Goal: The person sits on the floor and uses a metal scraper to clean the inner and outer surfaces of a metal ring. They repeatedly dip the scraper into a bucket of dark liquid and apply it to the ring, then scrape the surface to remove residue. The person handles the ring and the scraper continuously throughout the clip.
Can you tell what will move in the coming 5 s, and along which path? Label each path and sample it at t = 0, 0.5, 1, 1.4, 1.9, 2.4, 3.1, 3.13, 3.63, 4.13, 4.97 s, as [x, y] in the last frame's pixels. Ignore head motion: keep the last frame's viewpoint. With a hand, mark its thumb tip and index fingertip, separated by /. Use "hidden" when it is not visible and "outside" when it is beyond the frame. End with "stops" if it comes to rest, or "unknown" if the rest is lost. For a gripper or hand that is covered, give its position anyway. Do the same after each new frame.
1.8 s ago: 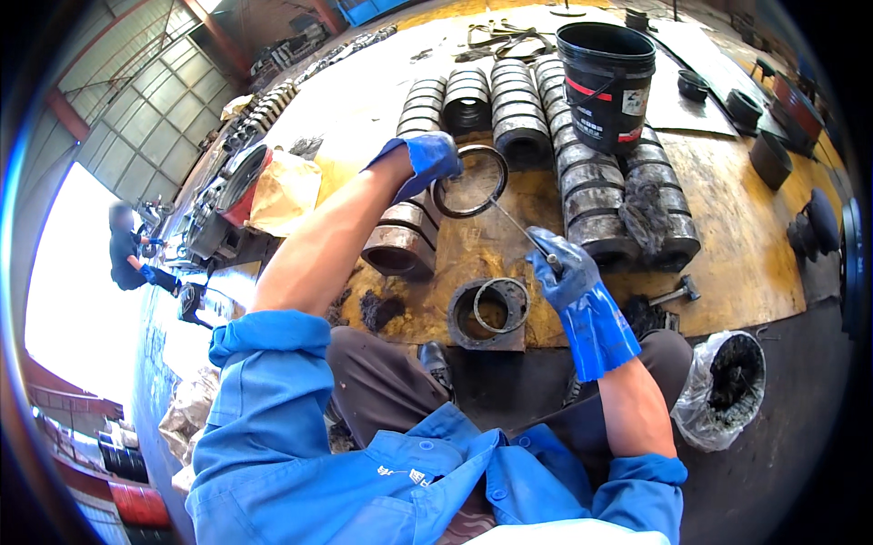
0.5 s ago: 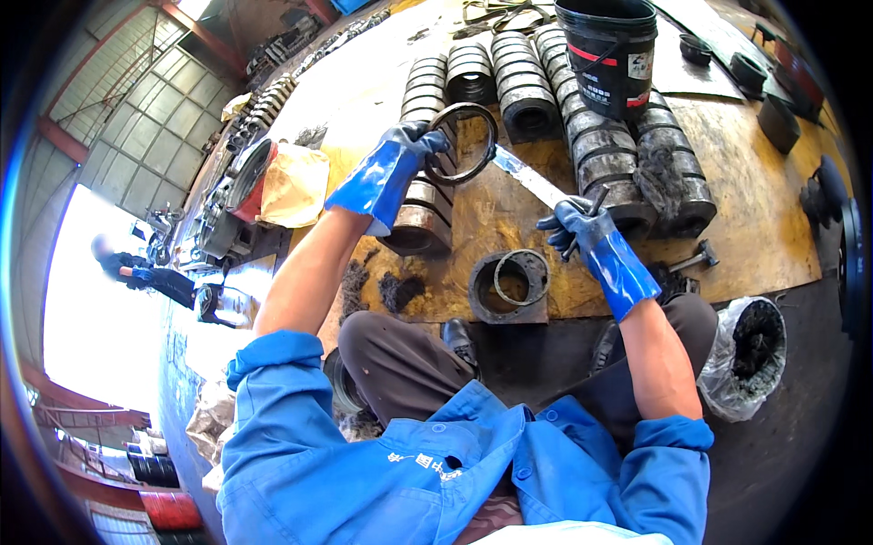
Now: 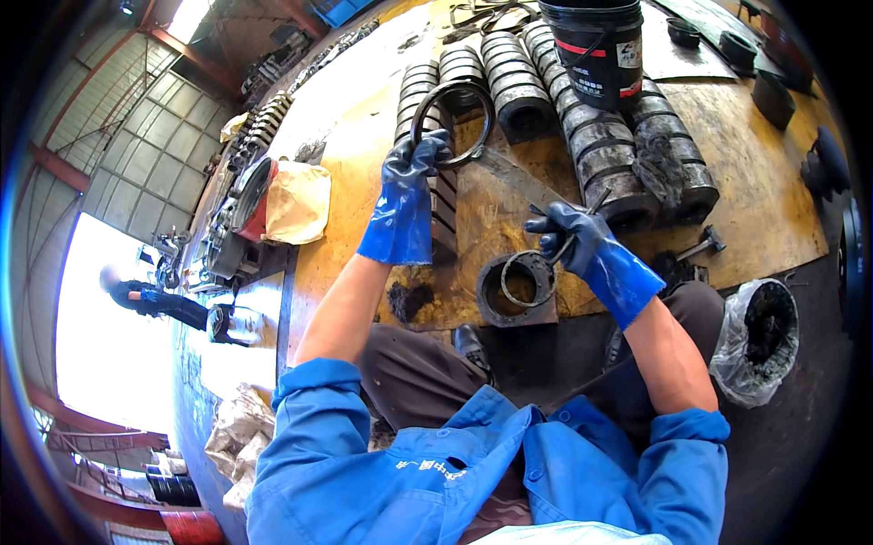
dark metal ring: [453, 124] [436, 142] [426, 130] [431, 133] [460, 164] [471, 169] [469, 184] [469, 184] [473, 190] [474, 187] [455, 160]
flat metal scraper: [521, 183] [536, 153] [509, 166] [519, 153] [538, 164] [524, 155] [782, 391] [779, 398] [749, 392] [773, 413] [531, 161]
left hand: [432, 142]/[441, 140] [417, 164]/[427, 161] [410, 161]/[425, 151] [412, 163]/[429, 159] [428, 179]/[445, 186] [444, 176]/[456, 182] [445, 211]/[460, 196] [445, 211]/[460, 196] [441, 217]/[463, 201] [446, 211]/[462, 197] [438, 182]/[447, 176]
right hand: [554, 204]/[545, 211] [580, 184]/[569, 189] [563, 196]/[545, 200] [580, 186]/[554, 190] [602, 189]/[582, 196] [598, 183]/[584, 196] [782, 419]/[777, 410] [777, 423]/[772, 416] [738, 434]/[746, 415] [761, 441]/[768, 431] [579, 197]/[567, 196]

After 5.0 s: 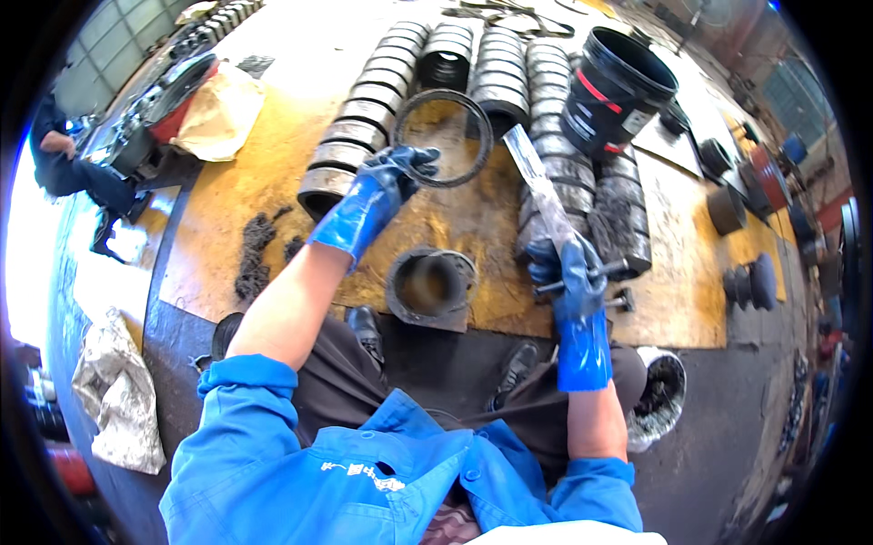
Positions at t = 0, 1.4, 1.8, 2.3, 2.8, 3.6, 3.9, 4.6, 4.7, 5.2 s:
dark metal ring: [442, 138] [453, 187] [461, 193] [460, 206] [450, 209] [440, 197] stops
flat metal scraper: [537, 183] [525, 214] [530, 216] [519, 220] [501, 224] [522, 225] [525, 223] [529, 209] stops
left hand: [412, 152]/[424, 150] [434, 179]/[438, 188] [440, 185]/[443, 193] [449, 200]/[444, 208] [440, 204]/[437, 212] [422, 188]/[421, 194] stops
right hand: [574, 242]/[555, 232] [561, 250]/[547, 243] [565, 248]/[549, 248] [552, 251]/[537, 247] [533, 254]/[518, 248] [545, 260]/[531, 252] [549, 260]/[535, 247] [558, 248]/[539, 238] stops

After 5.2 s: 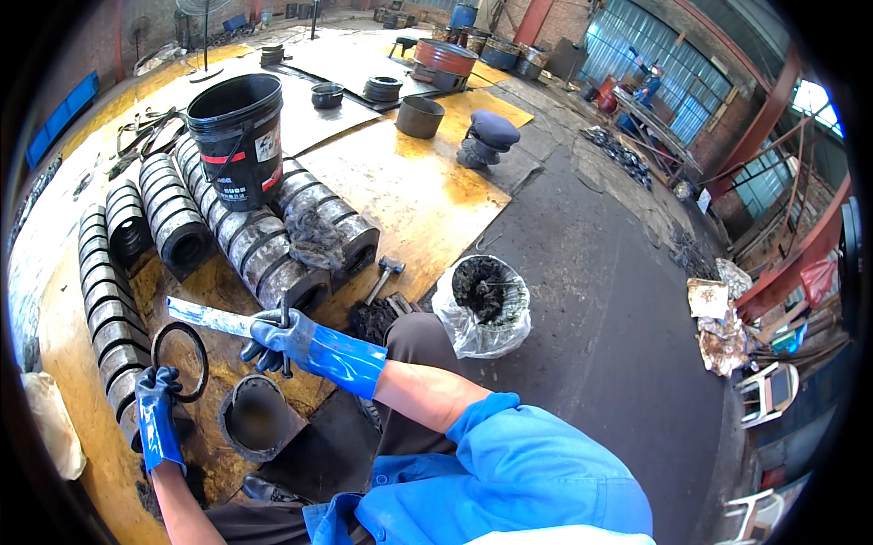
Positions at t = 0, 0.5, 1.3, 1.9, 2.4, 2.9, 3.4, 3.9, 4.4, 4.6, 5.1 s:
flat metal scraper: [214, 319] [214, 318] [213, 310] [468, 234] [515, 333] [525, 351] [525, 249] [222, 239] [224, 268] stops
right hand: [254, 324]/[243, 326] [254, 324]/[245, 324] [256, 315]/[246, 319] [493, 253]/[472, 257] [533, 360]/[529, 345] [550, 373]/[539, 360] [528, 285]/[530, 269] [265, 280]/[249, 265] [263, 294]/[251, 284] stops

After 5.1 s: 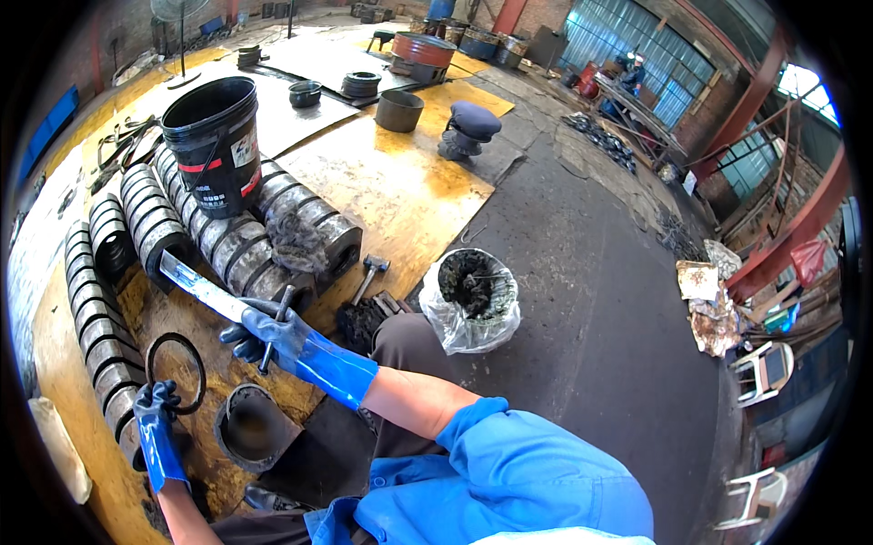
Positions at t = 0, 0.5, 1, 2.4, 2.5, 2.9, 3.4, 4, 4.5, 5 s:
dark metal ring: [176, 373] [178, 361] [181, 374] [162, 359] [158, 355] [147, 339] [145, 333] [169, 354] [184, 378] [184, 373]
flat metal scraper: [205, 289] [192, 300] [204, 359] [222, 349] [221, 352] [216, 364] [210, 363] [220, 335] [204, 363] [194, 372]
left hand: [160, 387]/[167, 386] [167, 379]/[170, 371] [171, 380]/[175, 388] [153, 371]/[158, 370] [152, 368]/[156, 368] [154, 365]/[158, 365] [157, 365]/[161, 367] [163, 370]/[167, 372] [177, 390]/[180, 394] [178, 383]/[180, 389]
right hand: [246, 310]/[232, 301] [259, 337]/[245, 321] [263, 352]/[237, 347] [257, 359]/[244, 355] [250, 362]/[248, 367] [248, 366]/[245, 379] [244, 360]/[239, 375] [247, 346]/[239, 343] [257, 381]/[239, 368] [252, 382]/[226, 376]

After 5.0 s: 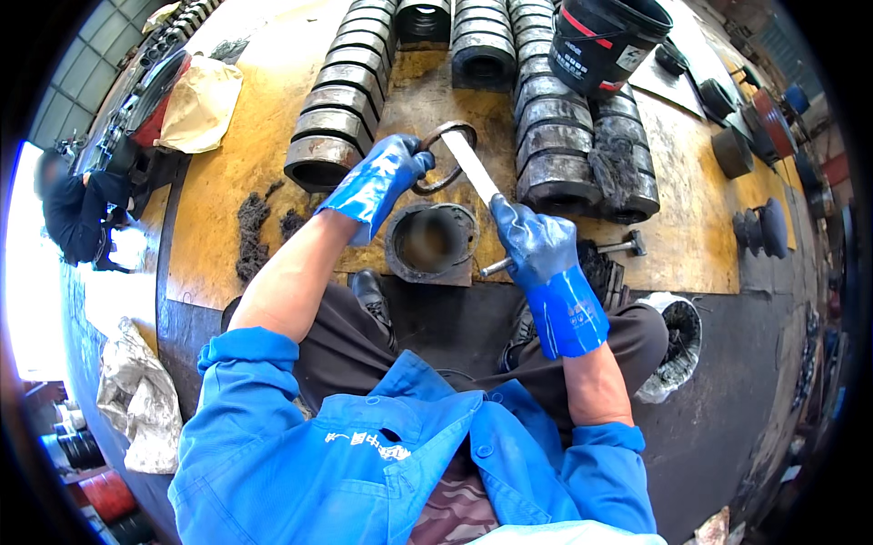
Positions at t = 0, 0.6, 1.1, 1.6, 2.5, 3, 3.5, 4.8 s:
dark metal ring: [443, 158] [448, 135] [469, 141] [426, 119] [478, 155] [450, 127] [455, 147] [477, 116]
flat metal scraper: [472, 168] [541, 158] [528, 166] [503, 161] [504, 171] [531, 138] [499, 147] [510, 141]
left hand: [431, 160]/[424, 165] [429, 134]/[432, 140] [455, 149]/[454, 153] [405, 122]/[413, 123] [455, 161]/[451, 165] [433, 130]/[428, 129] [440, 149]/[437, 145] [400, 87]/[402, 84]
right hand: [513, 227]/[500, 200] [575, 198]/[559, 191] [556, 196]/[541, 194] [543, 188]/[520, 188] [532, 213]/[526, 184] [571, 192]/[563, 177] [546, 191]/[530, 188] [541, 182]/[527, 161]

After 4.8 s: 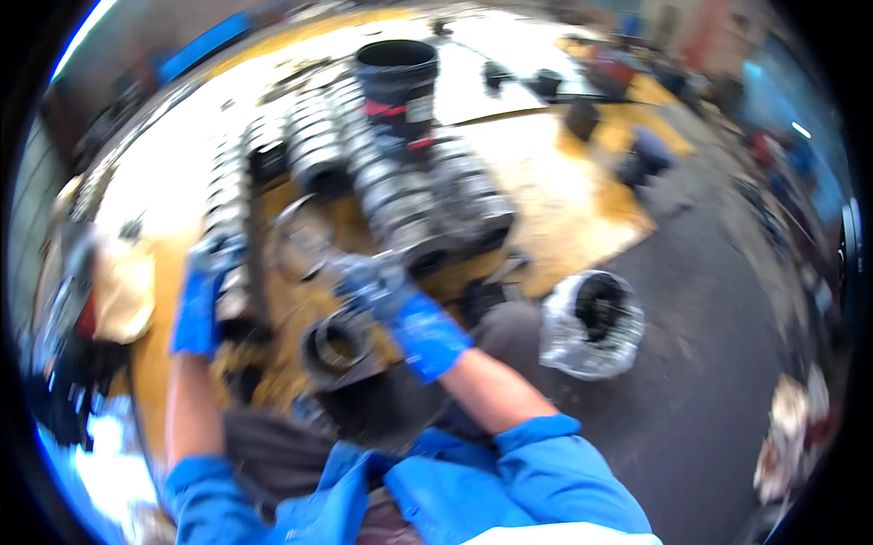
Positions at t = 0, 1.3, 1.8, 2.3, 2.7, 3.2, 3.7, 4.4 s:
dark metal ring: [300, 238] [266, 245] [261, 242] [255, 257] [259, 240] [265, 197] [286, 237] [329, 147]
flat metal scraper: [316, 251] [327, 266] [312, 273] [326, 244] [333, 249] [318, 257] [346, 238] [408, 170]
left hand: [237, 244]/[239, 240] [256, 228]/[242, 239] [242, 226]/[239, 234] [242, 243]/[237, 245] [236, 229]/[242, 231] [245, 220]/[251, 214] [255, 244]/[258, 244] [306, 183]/[307, 174]
right hand: [351, 269]/[340, 257] [362, 297]/[348, 272] [350, 286]/[344, 279] [363, 270]/[354, 253] [363, 263]/[356, 259] [359, 271]/[347, 275] [370, 265]/[369, 257] [439, 226]/[436, 207]

